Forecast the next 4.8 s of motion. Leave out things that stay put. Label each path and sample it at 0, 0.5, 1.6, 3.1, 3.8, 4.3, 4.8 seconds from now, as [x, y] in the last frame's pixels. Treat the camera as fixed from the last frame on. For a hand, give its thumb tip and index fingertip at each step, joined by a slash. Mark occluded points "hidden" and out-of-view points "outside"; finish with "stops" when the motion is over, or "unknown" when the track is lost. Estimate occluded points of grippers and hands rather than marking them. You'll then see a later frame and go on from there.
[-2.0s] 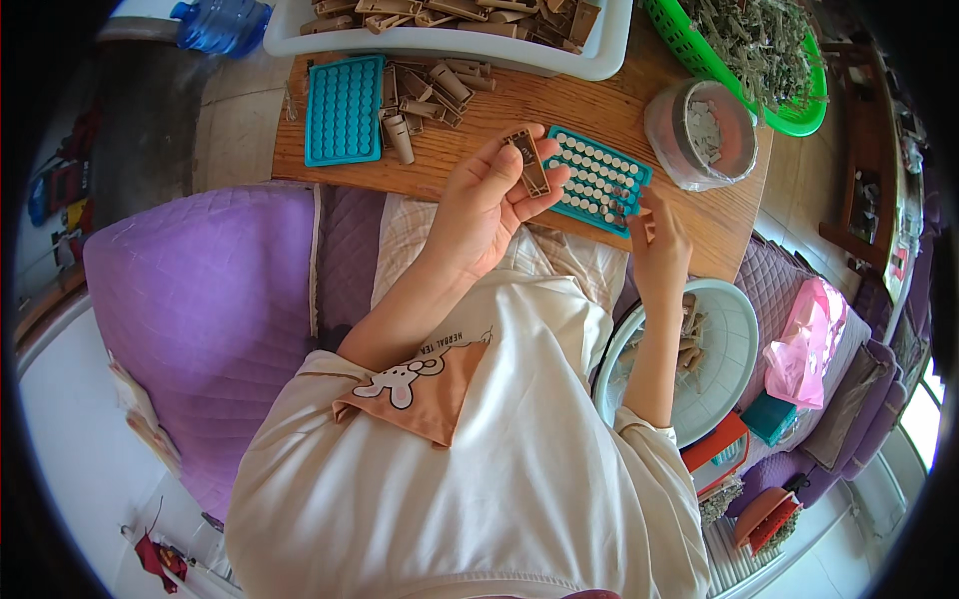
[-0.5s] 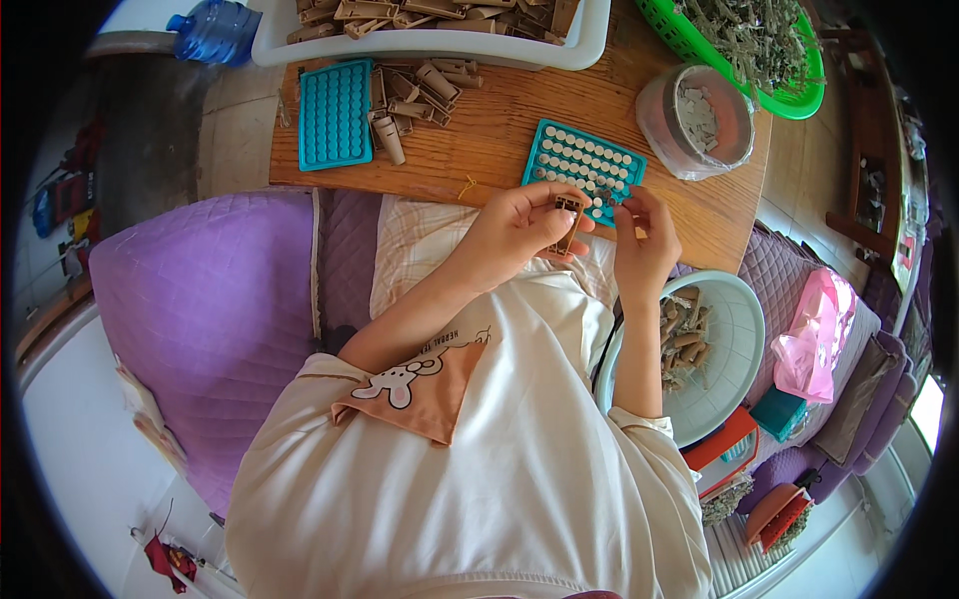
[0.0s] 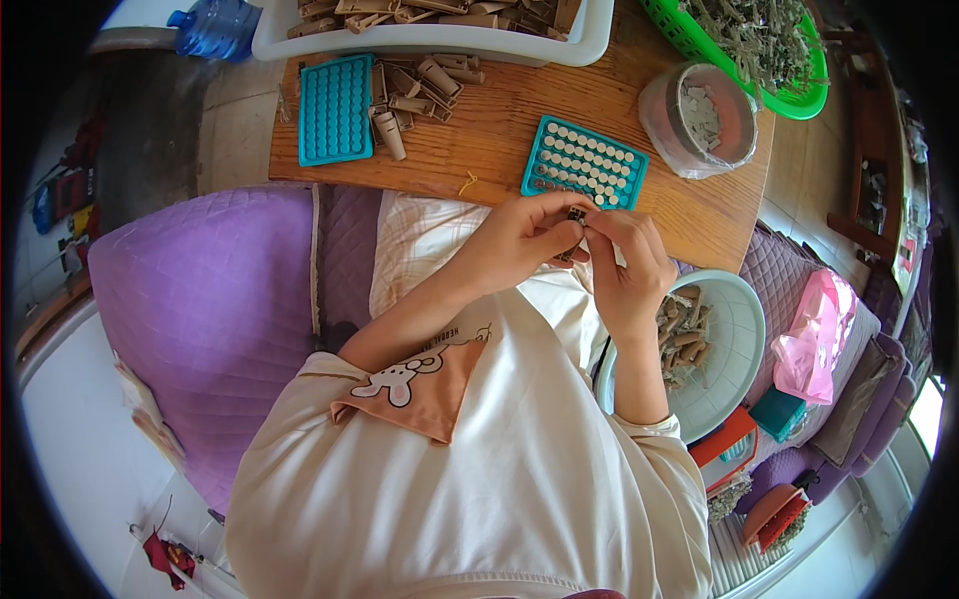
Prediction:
brown cork-shaped casing with LED wire: [571, 232] [566, 221] [554, 235] [485, 146] [526, 155] [533, 194] [473, 156]
brown plastic half-shell cover: [390, 135] [390, 135] [390, 135] [526, 136] [543, 154] hidden hidden
left hand: [577, 229]/[593, 214] [568, 218]/[587, 214] [556, 244]/[569, 227] [461, 136]/[482, 108] [523, 175]/[521, 117] [558, 219]/[548, 177] [478, 157]/[506, 145]
right hand: [597, 227]/[603, 221] [607, 211]/[622, 197] [566, 244]/[571, 228] [539, 156]/[549, 130] [537, 191]/[556, 173] [509, 218]/[510, 198] [592, 188]/[591, 157]

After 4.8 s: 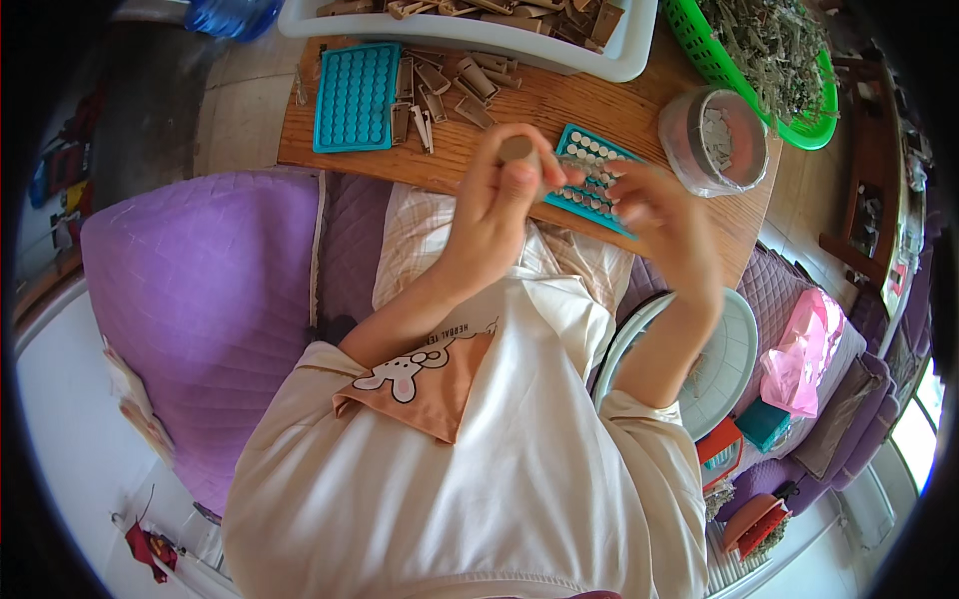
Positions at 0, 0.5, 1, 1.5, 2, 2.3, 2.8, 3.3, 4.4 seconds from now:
brown cork-shaped casing with LED wire: [517, 157] [547, 158] [534, 149] [541, 165] [565, 199] [557, 204] [563, 211] [565, 210] [594, 222]
small white plastic tab: hidden hidden hidden [729, 120] [667, 151] [585, 196] [591, 195] hidden hidden
left hand: [526, 160]/[549, 151] [521, 144]/[556, 125] [507, 128]/[553, 124] [510, 137]/[572, 142] [548, 171]/[586, 175] [545, 178]/[582, 183] [556, 186]/[587, 186] [559, 183]/[590, 187] [595, 194]/[616, 204]
right hand: [620, 200]/[620, 170] [710, 127]/[707, 117] [713, 124]/[710, 112] [736, 132]/[733, 123] [636, 198]/[636, 172] [609, 209]/[611, 186] [607, 216]/[616, 201] [601, 213]/[611, 192] [630, 221]/[641, 216]

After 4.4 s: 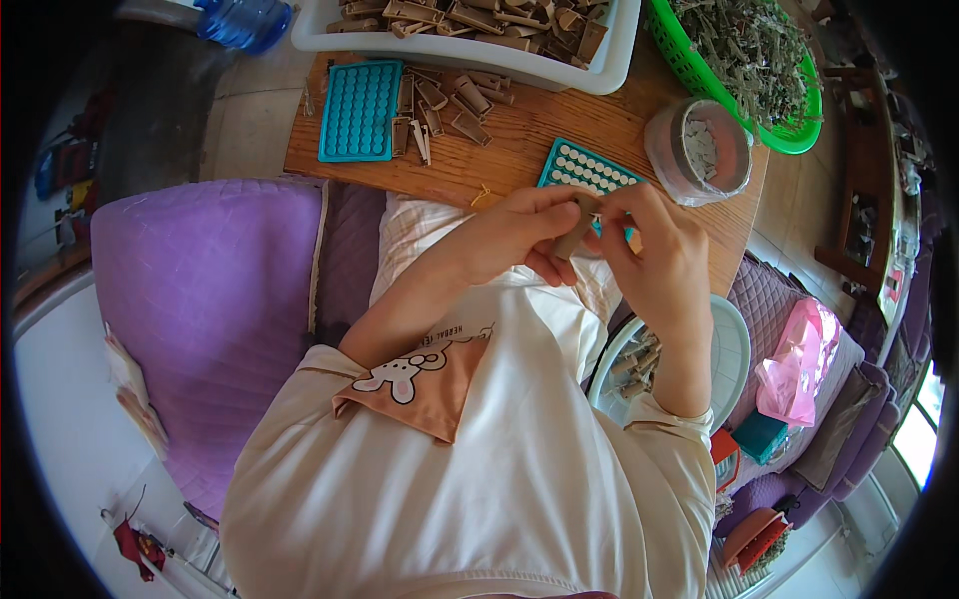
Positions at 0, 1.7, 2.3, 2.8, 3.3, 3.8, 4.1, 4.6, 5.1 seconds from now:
brown cork-shaped casing with LED wire: [575, 226] [554, 227] [407, 182] [419, 173] [414, 163] [414, 165] [414, 158] stops
wooden table: [536, 105] [536, 105] [546, 94] [542, 88] [541, 77] [546, 78] [546, 74] stops
left hand: [575, 199]/[597, 209] [530, 229]/[536, 218] [429, 176]/[411, 159] [439, 164]/[418, 151] [435, 154]/[413, 143] [430, 154]/[409, 145] [429, 150]/[409, 140] [431, 154]/[414, 141] [432, 151]/[416, 135]
right hand: [608, 222]/[617, 215] [610, 251]/[617, 240] [687, 286]/[723, 253] [693, 272]/[724, 248] [696, 263]/[723, 242] stops

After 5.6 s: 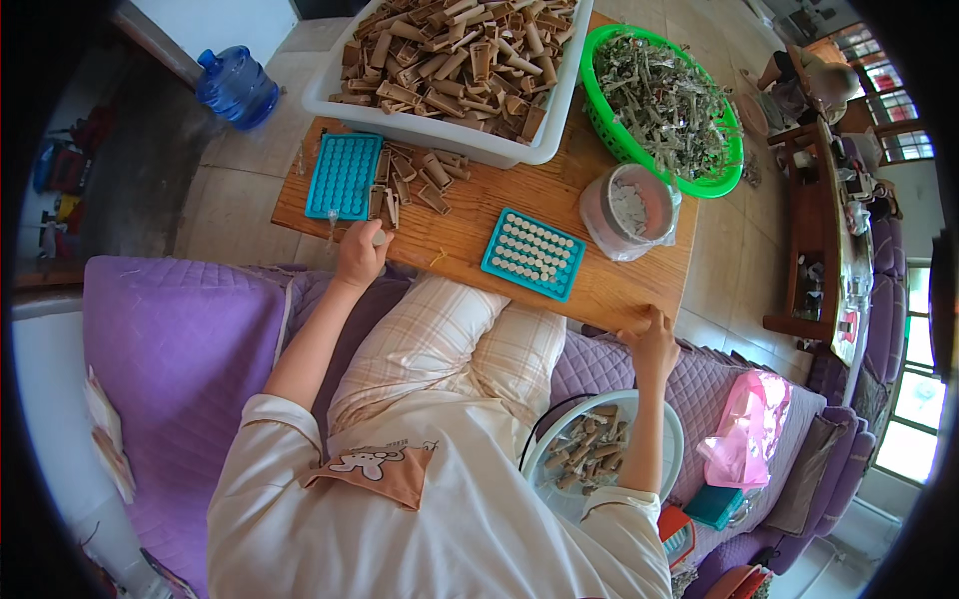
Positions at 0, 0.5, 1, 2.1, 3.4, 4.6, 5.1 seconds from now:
brown cork-shaped casing with LED wire: [378, 237] [382, 232] [341, 279] hidden [484, 211] [547, 254] [574, 261]
wooden table: [501, 166] [502, 163] [500, 165] [502, 173] [496, 194] stops
left hand: [392, 234]/[379, 221] [394, 230]/[383, 215] [358, 274]/[350, 267] [332, 246]/[331, 258] [466, 168]/[525, 179] [571, 214]/[576, 222] [611, 283]/[616, 235]
right hand: [626, 337]/[655, 313] [627, 330]/[656, 307] [595, 320]/[581, 322] [599, 330]/[587, 328] [590, 281]/[596, 272] [564, 258]/[539, 248] [572, 260]/[550, 256]

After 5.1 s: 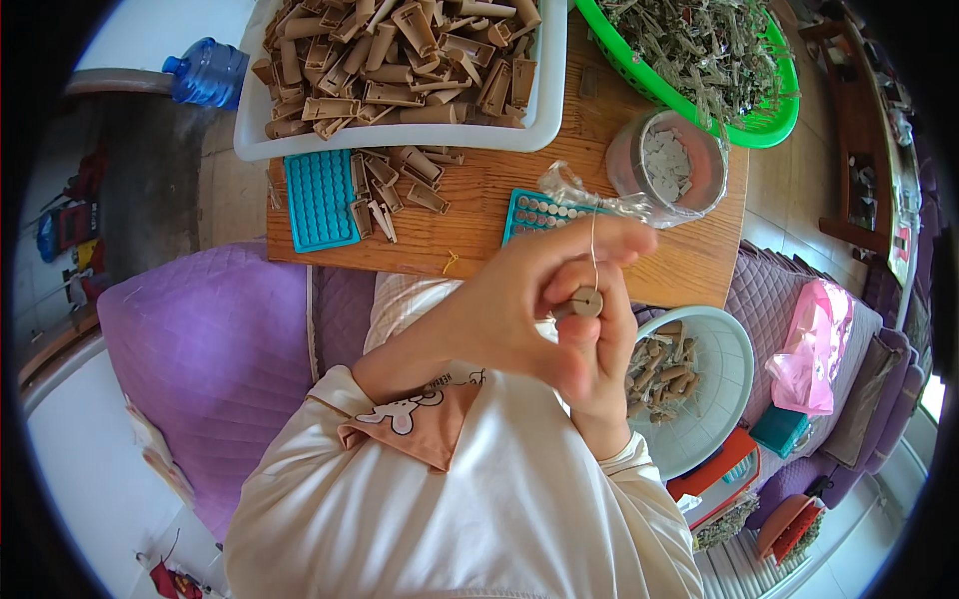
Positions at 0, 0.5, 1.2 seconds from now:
brown cork-shaped casing with LED wire: [581, 304] [596, 288] [593, 279]
left hand: [621, 355]/[639, 253] [620, 330]/[628, 273] [572, 311]/[574, 237]
right hand: [574, 319]/[555, 289] [585, 299]/[574, 273] [627, 325]/[625, 262]

